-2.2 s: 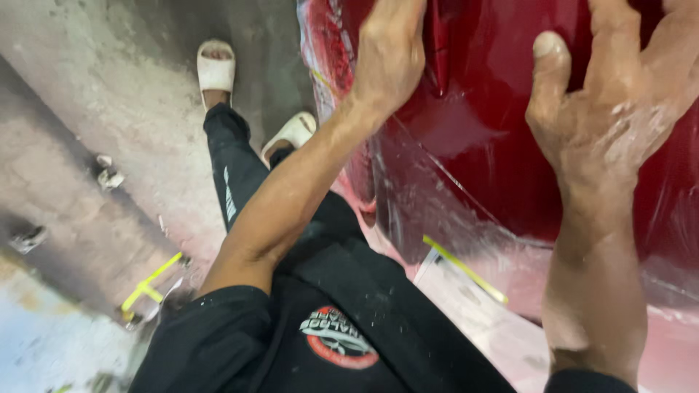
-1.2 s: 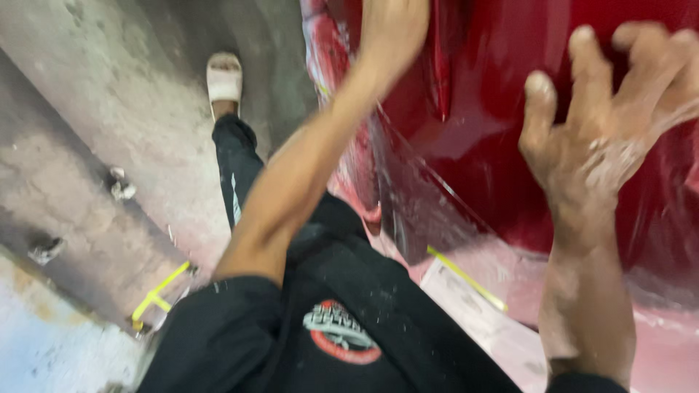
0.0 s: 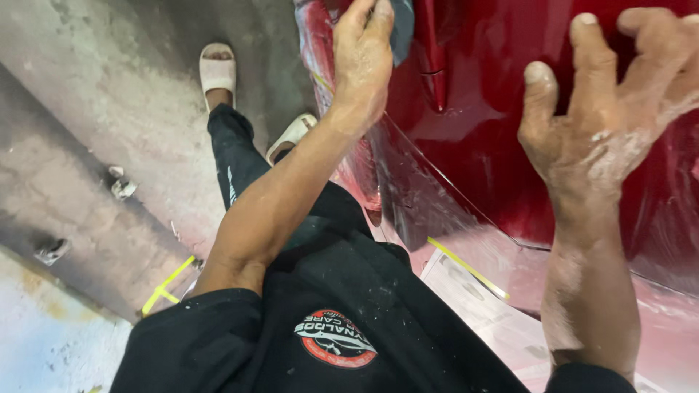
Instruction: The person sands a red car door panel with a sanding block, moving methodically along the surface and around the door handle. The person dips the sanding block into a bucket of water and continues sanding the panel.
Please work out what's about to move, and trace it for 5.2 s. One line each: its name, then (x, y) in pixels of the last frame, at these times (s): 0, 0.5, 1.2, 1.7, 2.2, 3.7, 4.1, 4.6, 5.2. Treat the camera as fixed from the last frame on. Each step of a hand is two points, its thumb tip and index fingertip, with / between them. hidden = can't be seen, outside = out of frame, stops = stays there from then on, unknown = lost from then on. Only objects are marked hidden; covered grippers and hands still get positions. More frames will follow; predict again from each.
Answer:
gray sandpaper sanding block: (401, 28) (421, 26) (463, 22) outside hidden (438, 76) (449, 108) (488, 53) (533, 49)
left hand: (389, 36)/(397, 30) (403, 47)/(420, 3) (497, 47)/outside (458, 18)/outside outside (428, 68)/(442, 30) (429, 54)/(447, 35) (442, 32)/(458, 15) (452, 65)/(465, 20)
right hand: (551, 94)/(584, 47) (541, 103)/(569, 69) (548, 87)/(580, 46) (542, 80)/(575, 46) (544, 90)/(573, 52) (484, 107)/(507, 59) (476, 111)/(454, 58) (491, 71)/(476, 34) (531, 57)/(523, 28)

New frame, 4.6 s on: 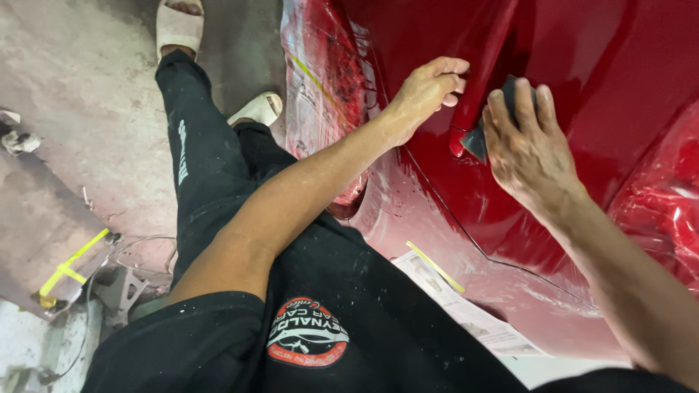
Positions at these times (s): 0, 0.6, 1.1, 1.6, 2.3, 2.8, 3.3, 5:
gray sandpaper sanding block: (493, 118) (527, 129) (495, 111) (497, 110) (499, 129) (457, 212) (438, 182) hidden
left hand: (456, 83)/(465, 70) (458, 112)/(470, 75) (456, 90)/(469, 96) (458, 84)/(469, 93) (454, 97)/(466, 86) (428, 98)/(459, 82) (396, 172)/(402, 128) outside
right hand: (492, 132)/(487, 100) (524, 133)/(525, 112) (494, 139)/(486, 110) (490, 150)/(478, 116) (496, 165)/(489, 140) (457, 238)/(456, 217) (440, 191)/(430, 184) unknown

